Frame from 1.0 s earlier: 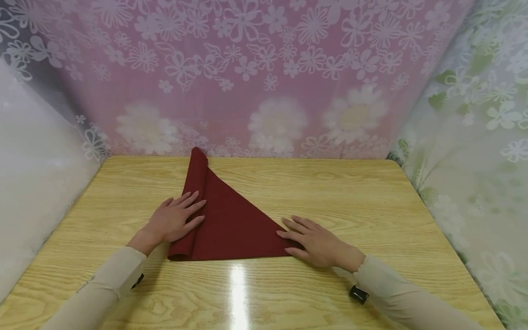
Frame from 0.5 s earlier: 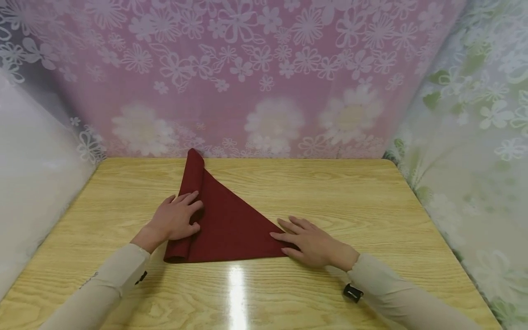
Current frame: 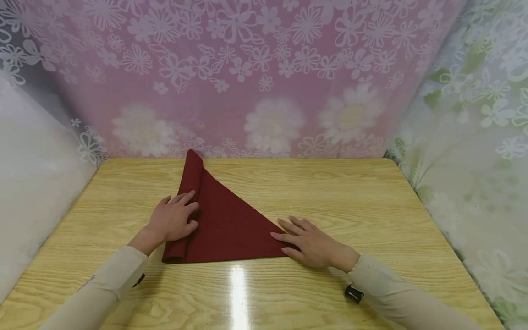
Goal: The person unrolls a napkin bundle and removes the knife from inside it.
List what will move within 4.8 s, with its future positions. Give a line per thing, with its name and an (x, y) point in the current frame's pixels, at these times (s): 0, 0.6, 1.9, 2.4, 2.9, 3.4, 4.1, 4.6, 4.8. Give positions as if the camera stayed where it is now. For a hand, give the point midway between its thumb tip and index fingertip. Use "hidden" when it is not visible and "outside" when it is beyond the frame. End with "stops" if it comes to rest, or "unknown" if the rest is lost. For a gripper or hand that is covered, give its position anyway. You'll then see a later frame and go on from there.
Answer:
dark red cloth napkin: (217, 223) (215, 223) (207, 221) (207, 221) (207, 220) (207, 221) (205, 221) (201, 221) (200, 221)
left hand: (202, 213) (194, 216) (178, 208) (179, 209) (191, 218) (185, 217) (180, 215) (167, 213) (167, 214)

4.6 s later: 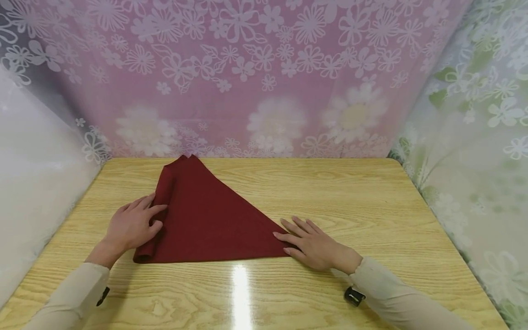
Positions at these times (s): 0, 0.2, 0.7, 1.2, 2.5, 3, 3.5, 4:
dark red cloth napkin: (204, 221) (203, 221) (202, 221) (202, 221) (220, 220) stops
left hand: (169, 213) (169, 214) (168, 216) (171, 218) (190, 216) (192, 216) (191, 218) (188, 217)

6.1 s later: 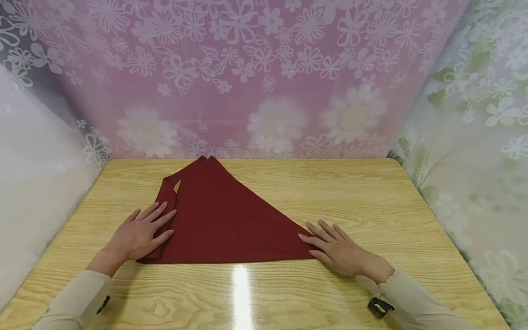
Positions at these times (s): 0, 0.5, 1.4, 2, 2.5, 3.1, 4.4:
gold table knife: (177, 186) (177, 187) (176, 187) (170, 187) (166, 190) stops
left hand: (180, 222) (181, 219) (176, 218) (172, 217) (164, 216) (160, 216) (167, 222)

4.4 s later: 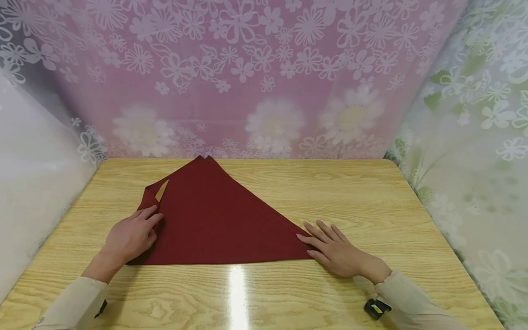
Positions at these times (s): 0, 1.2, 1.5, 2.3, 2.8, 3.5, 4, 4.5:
gold table knife: (161, 192) (158, 191) (148, 194) (141, 199) stops
left hand: (164, 223) (159, 220) (151, 219) (146, 222) (149, 222) (154, 228) (145, 227) (145, 228)

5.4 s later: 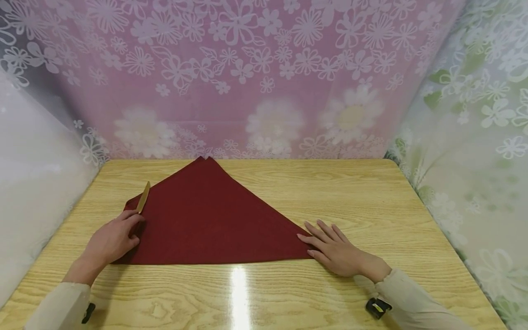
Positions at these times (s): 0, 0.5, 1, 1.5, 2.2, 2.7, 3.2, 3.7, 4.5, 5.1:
dark red cloth napkin: (209, 221) (209, 221) (209, 221) (208, 221) (207, 221) (207, 221) (207, 221) (209, 221) (226, 219) (227, 220)
gold table knife: (142, 203) (142, 201) (141, 202) (132, 204) (132, 204) (130, 206) (130, 205) (132, 205) (151, 203) (153, 202)
left hand: (147, 228) (144, 226) (141, 226) (130, 228) (129, 229) (129, 235) (128, 235) (130, 234) (148, 233) (148, 233)

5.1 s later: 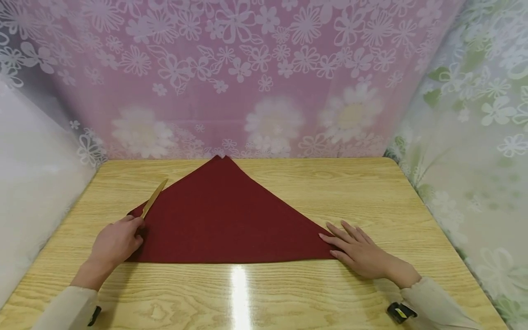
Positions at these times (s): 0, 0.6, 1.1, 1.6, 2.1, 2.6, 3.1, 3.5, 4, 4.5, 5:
gold table knife: (151, 203) (151, 202) (144, 201) (135, 208) stops
left hand: (146, 234) (147, 233) (140, 231) (125, 230) (118, 235) (127, 242) (124, 246) (120, 247) (108, 238) (93, 238) (86, 242)

